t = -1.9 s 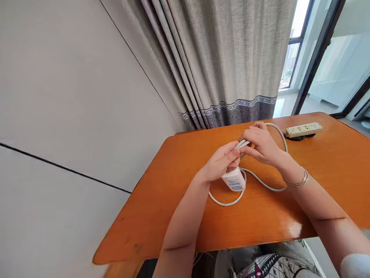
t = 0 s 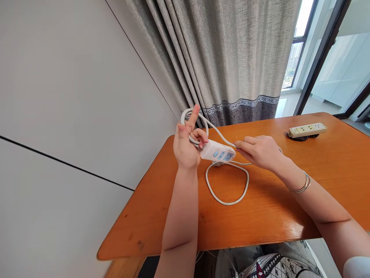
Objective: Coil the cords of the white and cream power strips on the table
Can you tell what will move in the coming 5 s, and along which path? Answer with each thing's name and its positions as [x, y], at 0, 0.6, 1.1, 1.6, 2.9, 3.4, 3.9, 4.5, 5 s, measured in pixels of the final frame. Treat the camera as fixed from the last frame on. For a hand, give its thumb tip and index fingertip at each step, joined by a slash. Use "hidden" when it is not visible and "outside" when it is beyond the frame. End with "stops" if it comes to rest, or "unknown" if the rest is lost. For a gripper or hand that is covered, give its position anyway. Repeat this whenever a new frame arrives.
white power strip with blue sockets and white cord: [218, 152] [229, 159] [241, 184] [234, 192] [233, 195] [238, 171] [215, 153] [226, 150] [222, 153]
left hand: [175, 116]/[193, 127] [220, 133]/[232, 125] [244, 144]/[246, 162] [252, 154]/[248, 163] [241, 153]/[238, 163] [199, 123]/[205, 137] [149, 118]/[170, 131] [214, 135]/[216, 135] [227, 143]/[225, 137]
right hand: [237, 148]/[236, 146] [231, 170]/[234, 168] [240, 155]/[237, 140] [251, 161]/[247, 147] [248, 142]/[244, 150] [242, 139]/[235, 131] [239, 146]/[229, 138] [239, 159]/[229, 146] [234, 173]/[223, 153]

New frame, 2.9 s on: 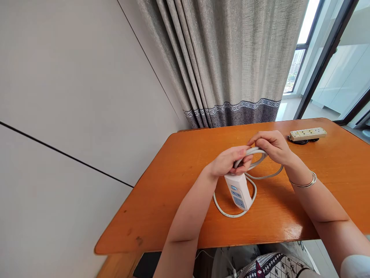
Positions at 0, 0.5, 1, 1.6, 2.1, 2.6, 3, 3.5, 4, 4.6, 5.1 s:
white power strip with blue sockets and white cord: [238, 191] [242, 170] [219, 151] [231, 148] [227, 151] [223, 153] [237, 190] [240, 190] [229, 154] [230, 161] [240, 161]
left hand: [248, 150]/[243, 161] [205, 121]/[212, 135] [159, 114]/[178, 127] [222, 133]/[222, 133] [233, 142]/[230, 136] [226, 131]/[220, 137] [245, 146]/[246, 158] [215, 122]/[219, 139] [172, 115]/[187, 129] [182, 114]/[192, 131] [238, 136]/[232, 140]
right hand: [254, 140]/[249, 149] [246, 139]/[239, 131] [242, 145]/[233, 137] [242, 158]/[232, 145] [238, 171]/[228, 151] [246, 146]/[243, 148] [260, 144]/[247, 134] [248, 134]/[238, 130] [233, 161]/[221, 152] [247, 134]/[241, 133] [247, 153]/[241, 152]

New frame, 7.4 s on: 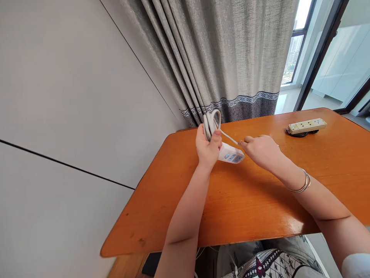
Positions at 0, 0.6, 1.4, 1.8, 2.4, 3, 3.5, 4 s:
white power strip with blue sockets and white cord: [231, 154] [238, 164] [252, 184] [241, 181] [233, 156] [238, 134] [238, 137] [245, 123]
left hand: [218, 128]/[213, 133] [243, 137]/[238, 136] [230, 137]/[232, 142] [216, 126]/[224, 136] [186, 120]/[206, 126] [216, 122]/[229, 128] [222, 127]/[232, 133] [222, 127]/[228, 126]
right hand: [249, 146]/[244, 147] [237, 167]/[232, 172] [241, 131]/[243, 111] [251, 110]/[239, 129] [227, 154]/[224, 141] [243, 134]/[246, 125] [240, 135]/[238, 135] [250, 123]/[247, 120]

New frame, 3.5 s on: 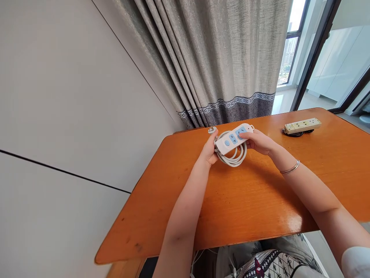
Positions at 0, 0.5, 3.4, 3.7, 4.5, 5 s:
white power strip with blue sockets and white cord: [234, 138] [242, 124] [332, 156] stops
left hand: [219, 128]/[229, 134] [218, 128]/[225, 127] [209, 143]/[209, 144] [215, 144]/[215, 145] [231, 153]/[232, 152] [235, 159]/[238, 158]
right hand: [237, 136]/[234, 136] [246, 123]/[244, 121] [257, 169]/[252, 163] [235, 174]/[232, 160] stops

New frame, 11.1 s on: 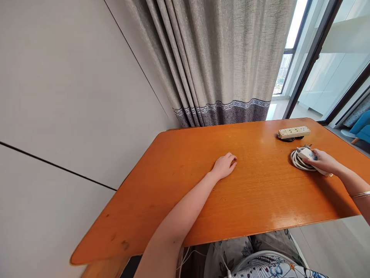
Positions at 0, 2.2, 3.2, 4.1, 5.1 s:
white power strip with blue sockets and white cord: [313, 159] [311, 155] [317, 153] [321, 146] [321, 146]
cream power strip with black cord: [294, 133] [294, 133] [294, 133] [293, 134] [250, 104]
left hand: [235, 163]/[237, 160] [182, 147]/[178, 152] [177, 155]/[168, 153] [184, 146]/[174, 142] [220, 140]/[224, 143]
right hand: [302, 157]/[309, 155] [311, 162]/[308, 150] [319, 155]/[309, 150] [292, 135]/[288, 129] [242, 121]/[237, 102]

